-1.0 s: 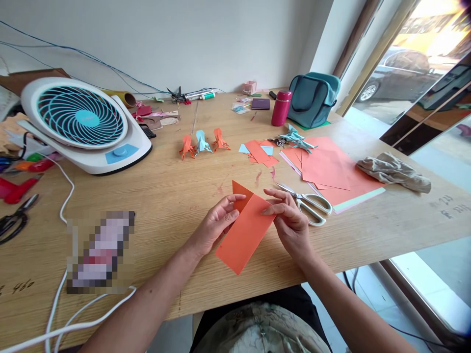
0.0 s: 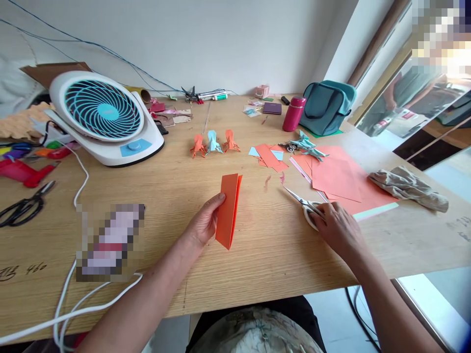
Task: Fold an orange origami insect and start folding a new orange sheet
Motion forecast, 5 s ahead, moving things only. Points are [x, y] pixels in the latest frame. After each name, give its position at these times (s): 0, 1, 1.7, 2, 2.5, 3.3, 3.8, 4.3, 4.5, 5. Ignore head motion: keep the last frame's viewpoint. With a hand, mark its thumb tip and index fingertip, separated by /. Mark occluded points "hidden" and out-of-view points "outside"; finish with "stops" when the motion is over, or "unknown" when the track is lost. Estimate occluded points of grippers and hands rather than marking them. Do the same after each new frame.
folded orange paper sheet: [229, 210] [212, 193] [213, 193] [213, 195] [213, 193] [226, 192] [224, 192] stops
white-handled scissors: [308, 206] [240, 259] [236, 260] [234, 259] [234, 255] [249, 233] [246, 231] [249, 231] [253, 229] [254, 228]
left hand: [226, 194]/[230, 194] [204, 182]/[207, 184] [205, 184]/[206, 185] [205, 185]/[206, 185] [207, 185]/[211, 182] [228, 196]/[229, 193] [227, 195]/[229, 192] [226, 195]/[230, 191] [224, 195]/[228, 189] [224, 194]/[225, 189]
right hand: [312, 213]/[316, 213] [261, 268]/[242, 284] [258, 270]/[241, 285] [254, 269]/[240, 286] [254, 265]/[235, 281] [260, 240]/[236, 254] stops

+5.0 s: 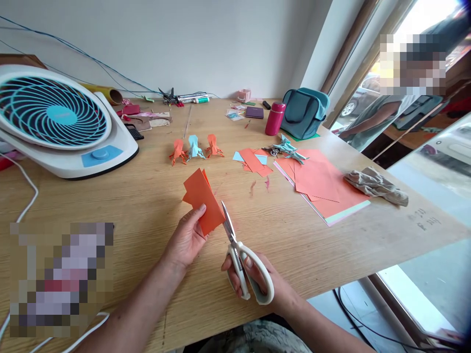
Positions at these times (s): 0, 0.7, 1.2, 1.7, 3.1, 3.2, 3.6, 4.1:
folded orange paper sheet: [204, 201] [204, 200] [205, 200] [202, 201] [195, 197] stops
right hand: [245, 258]/[223, 272] [244, 260]/[221, 273] [246, 258]/[222, 269] [246, 258]/[221, 275] [239, 259]/[213, 276] [238, 259]/[213, 277] [240, 257]/[214, 275] [240, 258]/[215, 271]

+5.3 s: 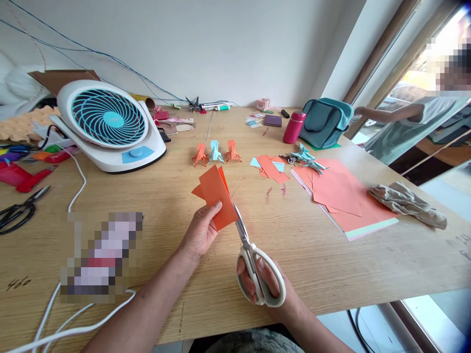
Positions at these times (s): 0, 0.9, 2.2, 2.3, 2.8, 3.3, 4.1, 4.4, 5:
white-handled scissors: [249, 255] [246, 254] [243, 256] [245, 257] [245, 257] [244, 258] [241, 258] [240, 255] [241, 254]
left hand: [223, 203]/[223, 202] [218, 200]/[218, 194] [216, 201]/[215, 197] [217, 200]/[215, 197] [214, 199]/[214, 193] [210, 196]/[210, 193] [211, 198]/[210, 196] stops
right hand: [258, 259]/[237, 274] [253, 263]/[229, 275] [253, 262]/[228, 275] [253, 262]/[229, 275] [254, 264]/[231, 277] [252, 265]/[231, 280] [249, 264]/[228, 279] [250, 259]/[226, 277] [249, 260]/[229, 281]

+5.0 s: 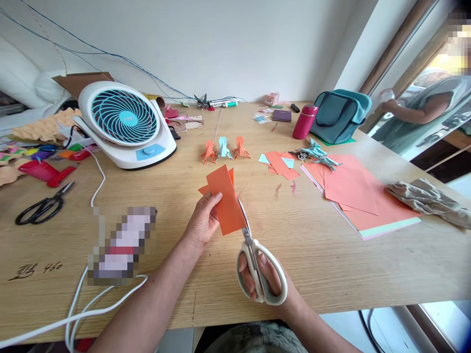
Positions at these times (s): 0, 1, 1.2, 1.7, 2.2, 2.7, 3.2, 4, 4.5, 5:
folded orange paper sheet: [225, 199] [229, 201] [230, 204] [230, 204] [232, 206] [233, 206] [233, 206] [235, 208] [235, 207] [223, 200]
white-handled scissors: [251, 248] [251, 244] [252, 242] [252, 240] [254, 236] [255, 236] [255, 236] [255, 236] [255, 235] [282, 285]
left hand: [223, 194]/[222, 192] [227, 196]/[227, 194] [229, 198]/[230, 195] [230, 198]/[231, 196] [232, 200]/[235, 199] [233, 200]/[235, 199] [231, 199]/[235, 197] [233, 200]/[235, 199] [232, 200]/[235, 198] [226, 195]/[226, 190]
right hand: [260, 254]/[239, 274] [259, 249]/[239, 267] [260, 245]/[238, 264] [260, 244]/[239, 261] [261, 238]/[240, 256] [262, 237]/[242, 256] [263, 236]/[241, 255] [263, 237]/[242, 255] [262, 235]/[242, 254] [293, 290]/[267, 302]

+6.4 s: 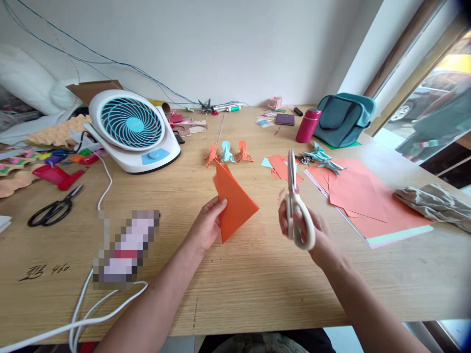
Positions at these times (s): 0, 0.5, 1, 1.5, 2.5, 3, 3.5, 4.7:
folded orange paper sheet: [233, 203] [223, 202] [228, 202] [230, 202] [228, 199] [233, 204] [232, 204] [237, 211]
white-handled scissors: [294, 196] [267, 249] [268, 246] [272, 241] [272, 244] [272, 242] [273, 243] [272, 238]
left hand: [229, 199]/[232, 197] [219, 197]/[222, 198] [224, 198]/[228, 197] [232, 205]/[230, 189] [231, 204]/[225, 177] [236, 209]/[232, 181] [236, 210]/[234, 188] [242, 220]/[244, 198]
right hand: [287, 212]/[278, 214] [283, 249]/[257, 279] [281, 248]/[254, 271] [284, 248]/[259, 264] [279, 251]/[267, 267] [279, 248]/[265, 262] [277, 248]/[266, 263] [278, 242]/[265, 258]

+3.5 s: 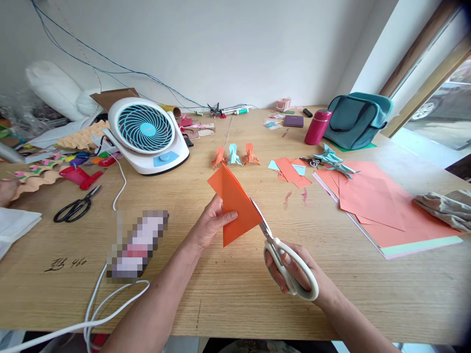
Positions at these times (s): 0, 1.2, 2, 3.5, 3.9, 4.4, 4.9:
folded orange paper sheet: [236, 207] [242, 214] [252, 223] [252, 230] [257, 212] [262, 208] [268, 199]
white-handled scissors: [277, 248] [276, 243] [294, 214] [299, 181] [308, 197] [300, 201] [305, 197]
orange paper offcut strip: hidden hidden [240, 198] [289, 171] stops
left hand: [240, 213]/[239, 191] [246, 223]/[248, 201] [253, 231]/[256, 205] [253, 230]/[257, 218] [257, 215]/[256, 208] [255, 205]/[259, 216] [248, 199]/[248, 185]
right hand: [280, 254]/[269, 269] [281, 248]/[268, 263] [276, 238]/[277, 221] [301, 183]/[304, 185] [303, 210]/[304, 212] [284, 215]/[285, 216] [285, 214]/[296, 212]

